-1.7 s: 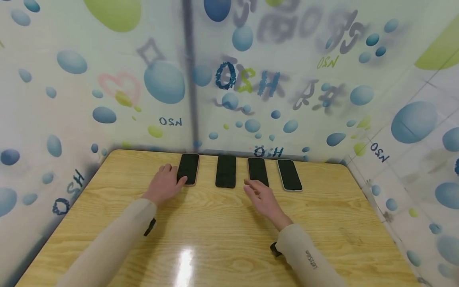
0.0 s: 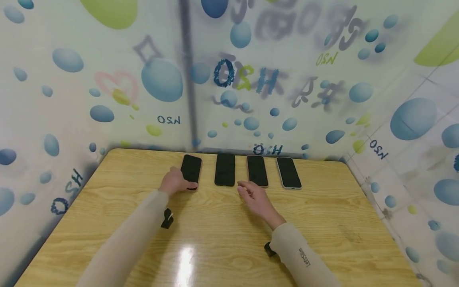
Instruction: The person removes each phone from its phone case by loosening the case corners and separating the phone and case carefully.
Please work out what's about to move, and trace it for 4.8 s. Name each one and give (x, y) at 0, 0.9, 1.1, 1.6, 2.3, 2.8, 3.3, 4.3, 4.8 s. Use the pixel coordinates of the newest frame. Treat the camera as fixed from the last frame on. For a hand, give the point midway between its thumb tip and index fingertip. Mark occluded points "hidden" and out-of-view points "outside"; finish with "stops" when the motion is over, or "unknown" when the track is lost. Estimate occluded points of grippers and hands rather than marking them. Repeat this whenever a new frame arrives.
black-screened phone with silver edge: (191, 171) (199, 185) (206, 187) (222, 190) (222, 193) (225, 195) (227, 195) (223, 194) (222, 193)
pink phone case: (191, 171) (199, 186) (206, 188) (222, 191) (222, 194) (225, 196) (227, 195) (223, 194) (222, 194)
left hand: (182, 179) (188, 193) (194, 196) (209, 199) (211, 201) (215, 202) (217, 202) (213, 201) (209, 201)

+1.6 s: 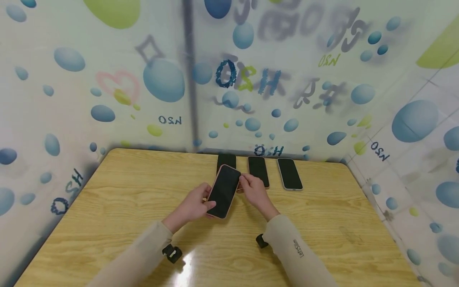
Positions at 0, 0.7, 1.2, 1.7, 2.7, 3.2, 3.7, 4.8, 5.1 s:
black-screened phone with silver edge: (224, 191) (224, 194) (227, 196) (228, 196) (225, 195) (223, 194) (221, 185) (220, 180) (222, 180)
pink phone case: (224, 192) (224, 195) (227, 197) (228, 196) (225, 195) (223, 194) (221, 186) (220, 181) (222, 180)
left hand: (210, 200) (212, 202) (216, 203) (218, 203) (214, 202) (210, 201) (209, 193) (209, 188) (211, 188)
right hand: (234, 178) (234, 180) (237, 183) (239, 183) (233, 180) (232, 179) (226, 191) (221, 199) (222, 199)

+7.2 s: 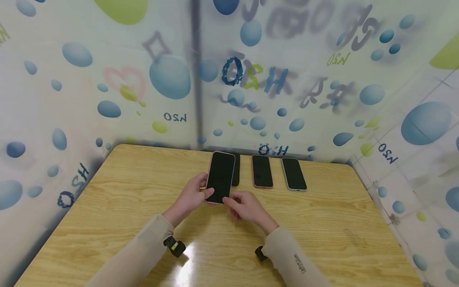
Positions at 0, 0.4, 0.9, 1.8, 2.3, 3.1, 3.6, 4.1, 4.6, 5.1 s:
black-screened phone with silver edge: (220, 177) (223, 178) (222, 180) (220, 180) (225, 180) (228, 182) (227, 185) (224, 189) (218, 198) (216, 202)
pink phone case: (220, 179) (222, 180) (222, 181) (206, 181) (207, 179) (200, 172) (197, 167) (196, 164) stops
left hand: (210, 186) (211, 188) (212, 188) (204, 189) (200, 187) (188, 178) (186, 174) (185, 171) stops
right hand: (223, 205) (219, 206) (221, 205) (222, 202) (228, 201) (230, 204) (228, 206) (223, 209) (218, 217) (216, 223)

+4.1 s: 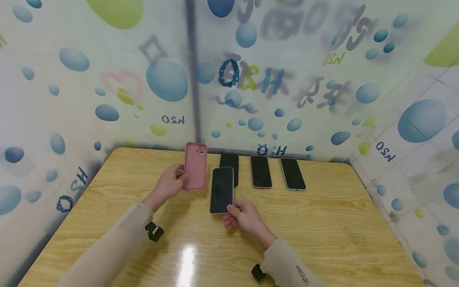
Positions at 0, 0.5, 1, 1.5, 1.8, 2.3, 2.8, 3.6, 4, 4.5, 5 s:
black-screened phone with silver edge: (222, 190) (217, 199) (215, 203) (211, 207) stops
right hand: (222, 210) (217, 218) (215, 224) (212, 229) (214, 232) (217, 231) (223, 221) (229, 208) stops

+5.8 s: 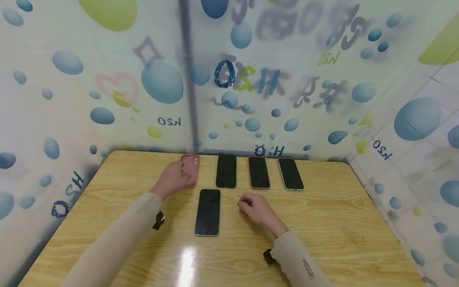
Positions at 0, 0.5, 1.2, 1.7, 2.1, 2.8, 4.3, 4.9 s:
phone in black case: (227, 171) (227, 171) (227, 171) (227, 171) (227, 171) (228, 169) (225, 173) (224, 186)
left hand: (183, 170) (200, 173) (216, 173) (220, 174) (222, 175) (225, 180) (214, 176) (211, 189)
right hand: (235, 204) (238, 198) (242, 197) (243, 196) (243, 197) (244, 197) (243, 195) (240, 187)

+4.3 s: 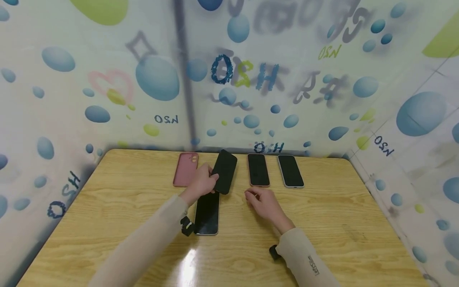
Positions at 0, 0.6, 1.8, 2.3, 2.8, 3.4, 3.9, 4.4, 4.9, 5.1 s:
phone in black case: (224, 171) (222, 185) (228, 190) (229, 192) (231, 192) (229, 192) (229, 193) (227, 192) (222, 183) (221, 180)
left hand: (213, 174) (209, 188) (215, 199) (218, 198) (220, 199) (218, 198) (216, 199) (215, 198) (211, 190) (211, 187)
right hand: (241, 194) (239, 185) (237, 176) (240, 178) (241, 176) (240, 177) (238, 177) (237, 176) (231, 186) (227, 194)

